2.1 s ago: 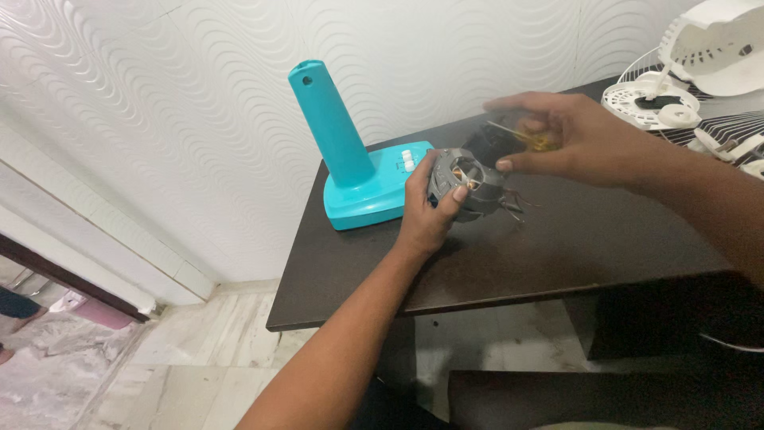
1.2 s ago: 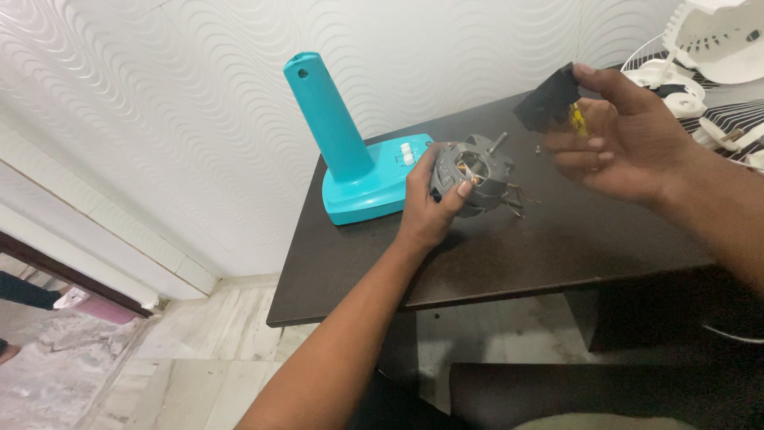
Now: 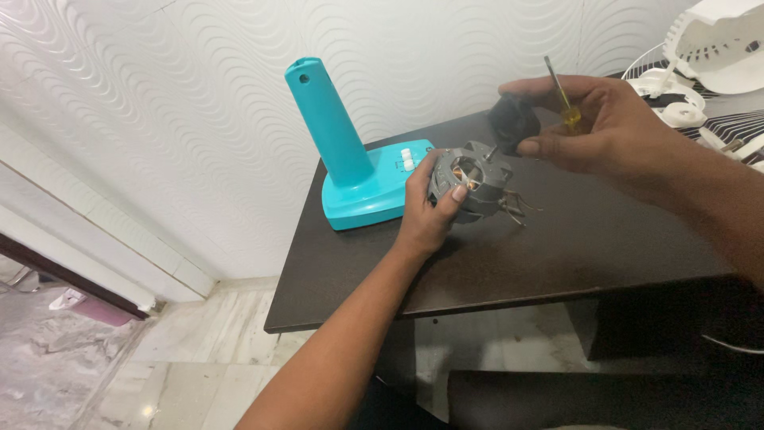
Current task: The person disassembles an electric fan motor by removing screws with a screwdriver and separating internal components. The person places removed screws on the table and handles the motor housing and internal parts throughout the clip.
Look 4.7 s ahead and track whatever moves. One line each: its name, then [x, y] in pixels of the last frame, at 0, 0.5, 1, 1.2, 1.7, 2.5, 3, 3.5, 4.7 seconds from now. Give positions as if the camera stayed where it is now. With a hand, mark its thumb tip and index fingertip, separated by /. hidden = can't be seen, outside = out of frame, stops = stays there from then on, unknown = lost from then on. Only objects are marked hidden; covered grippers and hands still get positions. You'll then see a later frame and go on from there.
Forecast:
grey metal fan motor: [469, 184] [469, 186] [474, 162] [490, 156] [497, 151] [491, 159] stops
black plastic gearbox housing: [513, 122] [497, 148] [480, 111] [492, 105] [495, 119] [518, 144] [513, 142] [506, 141] [528, 135]
yellow-handled screwdriver: [568, 107] [545, 135] [553, 142] [568, 126] [582, 117] [580, 116] [573, 122] [572, 120] [611, 126]
left hand: [464, 187]/[462, 162] [460, 188]/[463, 163] [442, 151]/[469, 150] [470, 149]/[486, 139] [520, 183]/[504, 126] [533, 187]/[485, 119] [533, 186]/[483, 123] [532, 186]/[479, 118] [531, 180]/[477, 124]
right hand: [525, 157]/[506, 104] [505, 182]/[487, 126] [499, 185]/[502, 121] [517, 177]/[523, 127] [538, 179]/[533, 114] [533, 183]/[531, 121] [533, 179]/[530, 117] [531, 175]/[532, 117] [567, 141]/[570, 106]

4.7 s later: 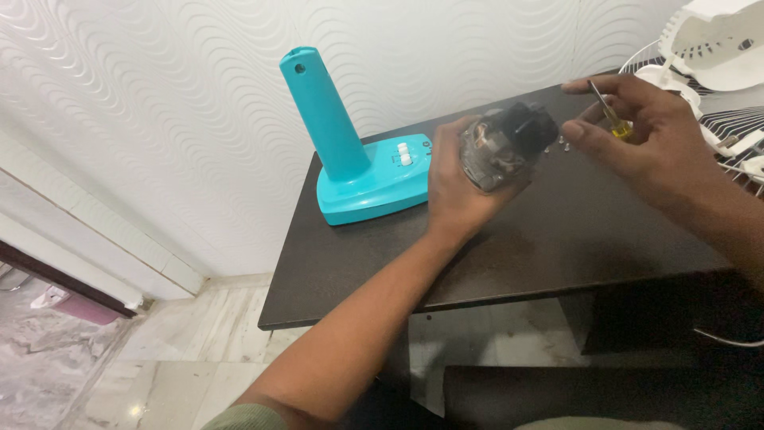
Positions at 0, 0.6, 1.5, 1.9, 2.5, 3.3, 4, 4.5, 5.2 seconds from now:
grey metal fan motor: [493, 153] [522, 160] [536, 180] [516, 188] [543, 183] [515, 160] [520, 175] [513, 185] [510, 184]
black plastic gearbox housing: [531, 129] [561, 154] [563, 168] [566, 177] [574, 177] [551, 135] [540, 143] [531, 155] [523, 154]
yellow-handled screwdriver: [615, 121] [619, 145] [609, 151] [609, 154] [606, 152] [625, 115] [624, 123] [617, 133] [605, 125]
left hand: [533, 175]/[479, 117] [537, 208]/[522, 119] [586, 200]/[553, 135] outside [578, 224]/[569, 148] [564, 176]/[515, 128] [577, 195]/[500, 125] [568, 207]/[488, 147] [560, 199]/[489, 156]
right hand: [571, 136]/[573, 100] [574, 168]/[573, 146] [575, 173]/[577, 169] [571, 172]/[570, 165] [579, 167]/[570, 165] [570, 130]/[573, 122] [570, 153]/[567, 126] [564, 170]/[549, 142] [554, 166]/[540, 137]

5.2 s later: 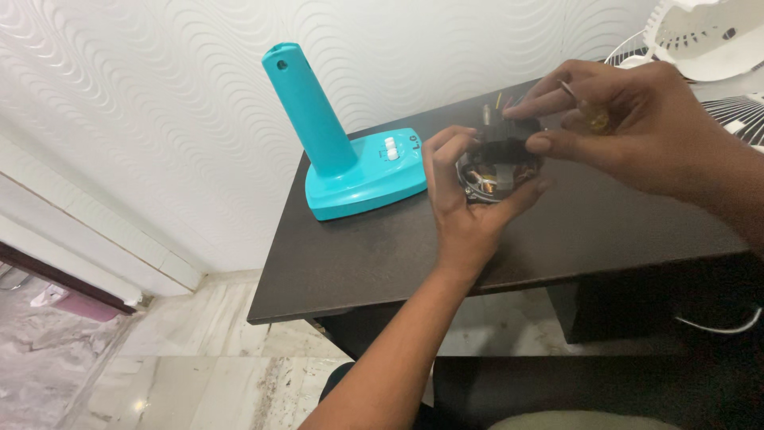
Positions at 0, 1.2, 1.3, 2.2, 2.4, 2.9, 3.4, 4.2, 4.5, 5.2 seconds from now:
grey metal fan motor: [495, 172] [453, 128] [455, 130] [474, 131] [484, 130] [490, 124] [505, 137] [497, 143] [499, 144] [504, 152]
black plastic gearbox housing: [509, 142] [441, 92] [443, 95] [474, 92] [487, 83] [482, 82] [506, 94] [502, 111] [502, 113] [511, 120]
yellow-handled screwdriver: [589, 111] [520, 110] [523, 130] [533, 118] [543, 107] [546, 95] [554, 66] [562, 84] [566, 84] [572, 91]
left hand: [545, 186]/[474, 145] [486, 115]/[421, 116] [491, 118]/[426, 119] [524, 144]/[427, 100] [529, 158]/[440, 79] [511, 166]/[492, 101] [521, 181]/[488, 94] [517, 181]/[473, 76] [521, 181]/[474, 78] [525, 184]/[478, 94]
right hand: [539, 153]/[525, 125] [498, 118]/[480, 102] [515, 109]/[484, 104] [484, 161]/[482, 104] [504, 146]/[505, 92] [515, 136]/[496, 90] [521, 115]/[493, 75] [526, 145]/[490, 79] [530, 146]/[493, 85] [533, 156]/[502, 89]

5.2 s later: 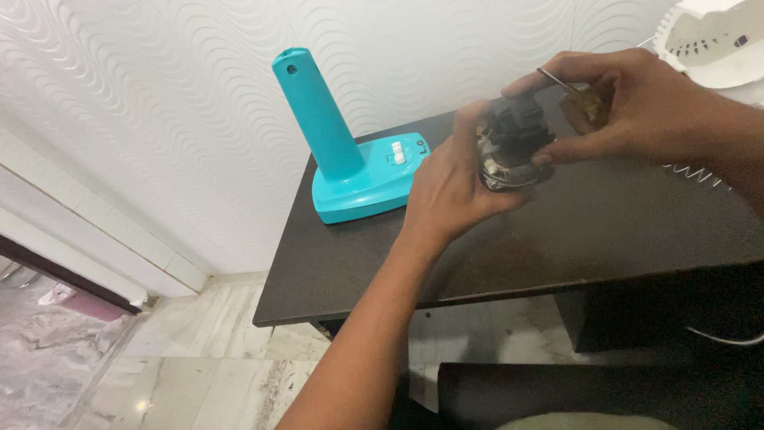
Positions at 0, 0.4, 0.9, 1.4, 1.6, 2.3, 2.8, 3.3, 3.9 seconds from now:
grey metal fan motor: [512, 159] [516, 165] [516, 169] [528, 169] [518, 165] [490, 119] [491, 116] stops
black plastic gearbox housing: [519, 127] [524, 134] [530, 140] [558, 153] [544, 149] [483, 88] stops
yellow-handled screwdriver: [581, 99] [582, 99] [580, 101] [576, 54] [567, 27] [576, 138] [562, 138] stops
left hand: [532, 191]/[486, 101] [534, 202]/[497, 90] [532, 204]/[524, 100] [535, 206]/[563, 118] [528, 210]/[543, 111] [518, 151]/[477, 48] [517, 143]/[475, 54] [515, 143]/[472, 52] [513, 143]/[467, 51]
right hand: [541, 163]/[510, 96] [543, 169]/[534, 105] [544, 168]/[534, 105] [541, 92]/[525, 74] [558, 37]/[549, 50] [558, 164]/[569, 134] [546, 164]/[558, 131] [546, 163]/[558, 137] [549, 164]/[561, 138]

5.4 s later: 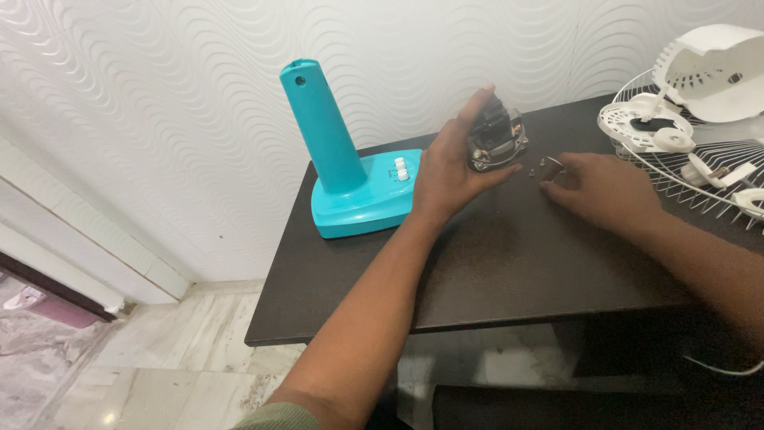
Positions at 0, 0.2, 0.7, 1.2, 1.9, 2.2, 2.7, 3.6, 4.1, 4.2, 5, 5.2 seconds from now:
grey metal fan motor: [497, 143] [497, 144] [497, 143] [500, 142] [497, 143] [499, 144] [498, 145] [498, 144] [506, 149] [511, 150] [523, 162] [520, 157]
black plastic gearbox housing: [492, 118] [493, 119] [493, 118] [494, 119] [492, 120] [495, 119] [493, 121] [492, 121] [502, 126] [509, 127] [544, 151] [531, 143]
yellow-handled screwdriver: [562, 167] [563, 167] [570, 166] [567, 173] [565, 171] [566, 174] [569, 174] [570, 179] [574, 177] [577, 175] [576, 174] [575, 167]
left hand: [519, 173]/[485, 85] [519, 173]/[485, 85] [520, 175]/[488, 85] [520, 172]/[487, 84] [519, 174]/[486, 85] [520, 173]/[486, 83] [519, 174]/[486, 84] [521, 174]/[485, 86] [526, 177]/[495, 91] [528, 178]/[502, 92] [532, 193]/[550, 120] [528, 189]/[530, 106]
right hand: [547, 191]/[562, 170] [546, 189]/[561, 172] [555, 186]/[566, 170] [556, 191]/[564, 180] [554, 192]/[565, 179] [558, 189]/[568, 184] [560, 189]/[568, 183] [565, 194]/[565, 177] [567, 195]/[560, 181] [568, 191]/[562, 178] stops

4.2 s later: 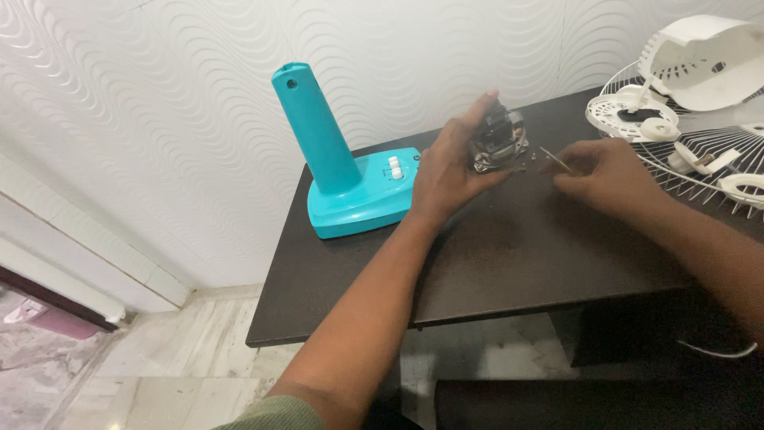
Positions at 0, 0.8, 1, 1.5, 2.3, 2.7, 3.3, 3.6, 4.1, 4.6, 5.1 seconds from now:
grey metal fan motor: [499, 145] [512, 155] [508, 151] [502, 144] stops
black plastic gearbox housing: [497, 122] [531, 144] [518, 137] [503, 121] [506, 120] [505, 120] [506, 117] [505, 118] stops
yellow-handled screwdriver: [566, 167] [565, 166] [563, 159] [598, 135] [565, 133] [563, 134] [557, 139] [550, 148] [539, 156] [539, 156] [571, 156]
small metal screw: hidden hidden [546, 169] [553, 149] [516, 138] [512, 136] [514, 137] hidden hidden hidden hidden
left hand: [516, 171]/[487, 88] [521, 186]/[535, 113] [517, 182]/[515, 101] [513, 174]/[491, 88] [515, 171]/[495, 85] [516, 171]/[495, 85] [516, 172]/[495, 84] [516, 168]/[494, 84] [509, 173]/[496, 87] [510, 172]/[494, 87] [506, 178]/[496, 90]
right hand: [557, 183]/[551, 171] [553, 185]/[554, 172] [555, 180]/[553, 170] [559, 152]/[560, 146] [527, 137]/[533, 128] [523, 136]/[533, 128] [523, 136]/[528, 127] [516, 142]/[520, 132] [519, 157]/[519, 139] [518, 162]/[518, 139] [579, 176]/[568, 150]

